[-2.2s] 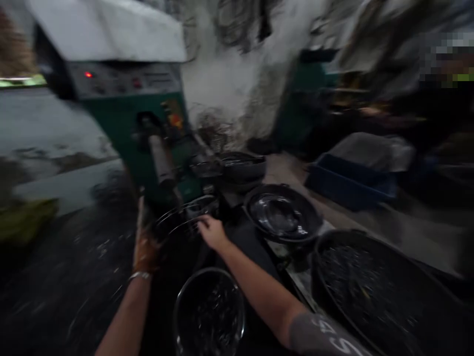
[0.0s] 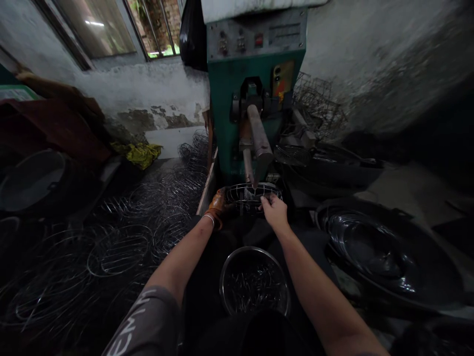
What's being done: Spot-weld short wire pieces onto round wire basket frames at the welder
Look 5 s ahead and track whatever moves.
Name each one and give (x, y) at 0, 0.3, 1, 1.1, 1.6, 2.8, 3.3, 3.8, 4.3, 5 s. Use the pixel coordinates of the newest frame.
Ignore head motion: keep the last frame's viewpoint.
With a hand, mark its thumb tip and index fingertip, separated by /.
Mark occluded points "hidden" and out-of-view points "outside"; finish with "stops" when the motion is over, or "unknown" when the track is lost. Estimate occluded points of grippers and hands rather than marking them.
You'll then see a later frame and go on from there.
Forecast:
round wire basket frame: (250, 195) (250, 195) (253, 195) (252, 196) (252, 194) (253, 197) (267, 187) (254, 196) stops
right hand: (262, 197)/(262, 200) (263, 197)/(263, 201) (269, 198)/(268, 201) (269, 197)/(268, 200) (250, 201)/(251, 198) (262, 195)/(262, 198) (260, 190)/(265, 193) (267, 194)/(266, 196) (269, 195)/(268, 197) (246, 198)/(248, 199)

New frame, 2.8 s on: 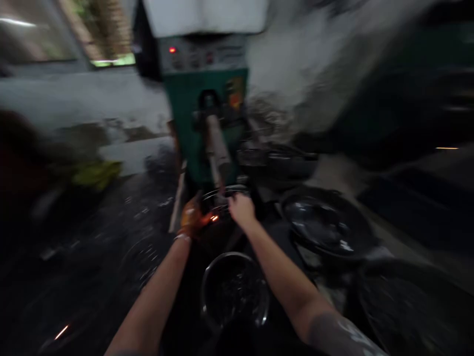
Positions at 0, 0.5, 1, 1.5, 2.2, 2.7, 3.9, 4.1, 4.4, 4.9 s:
round wire basket frame: (224, 203) (234, 192) (224, 202) stops
right hand: (231, 199)/(232, 202) (228, 196)/(233, 197) (236, 198)/(235, 200) (237, 198)/(237, 200) (217, 206)/(220, 206) (218, 205)/(221, 205) (238, 199)/(237, 201) (238, 199)/(237, 201) (237, 200)/(237, 202) (224, 203)/(227, 205)

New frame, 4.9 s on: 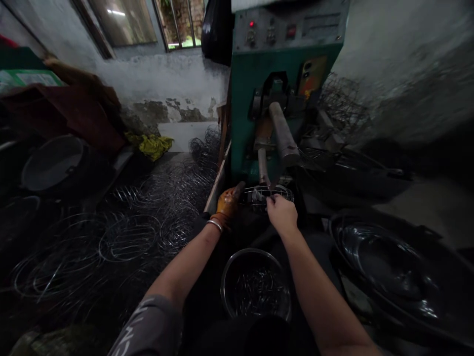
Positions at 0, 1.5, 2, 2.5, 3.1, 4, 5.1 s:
right hand: (269, 199)/(270, 201) (291, 205)/(292, 212) (260, 200)/(262, 199) (276, 199)/(277, 201) (282, 199)/(281, 200) (269, 196)/(273, 197) (282, 199)/(283, 201)

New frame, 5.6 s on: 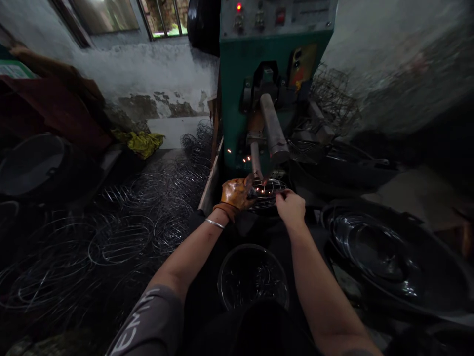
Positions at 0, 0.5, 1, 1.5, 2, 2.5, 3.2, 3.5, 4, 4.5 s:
round wire basket frame: (267, 192) (259, 192) (267, 192) (268, 192) (266, 196) (259, 192) (263, 192) (267, 192) (263, 192) (257, 196)
left hand: (255, 201)/(251, 176) (234, 201)/(235, 187) (250, 202)/(247, 179) (255, 201)/(251, 183) (246, 204)/(242, 175) (237, 202)/(236, 185) (249, 202)/(244, 183) (254, 203)/(247, 185) (249, 205)/(244, 178) (217, 206)/(211, 204)
right hand: (280, 194)/(280, 196) (256, 194)/(258, 195) (275, 191)/(275, 192) (280, 192)/(281, 194) (281, 193)/(283, 196) (262, 194)/(264, 196) (274, 191)/(275, 192) (280, 192)/(281, 192) (284, 193)/(285, 195) (259, 196)/(261, 194)

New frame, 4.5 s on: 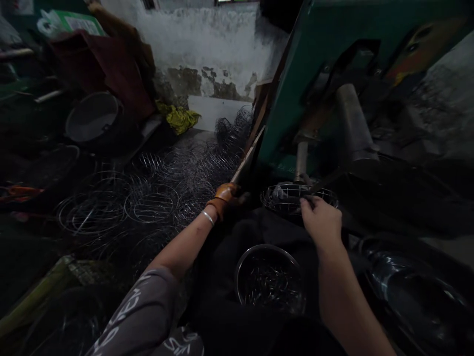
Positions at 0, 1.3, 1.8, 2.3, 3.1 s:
left hand: (248, 197)/(240, 193) (278, 202)/(280, 175) (267, 207)/(261, 176) (273, 202)/(271, 174) (277, 204)/(279, 177)
right hand: (302, 200)/(303, 198) (321, 201)/(314, 205) (324, 206)/(319, 211) (322, 205)/(319, 212) (319, 199)/(313, 203)

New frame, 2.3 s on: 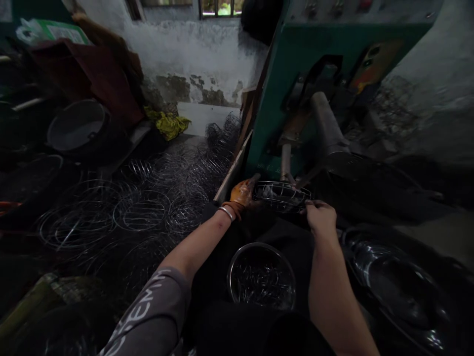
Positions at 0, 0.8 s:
right hand: (305, 202)/(303, 209) (303, 197)/(298, 200)

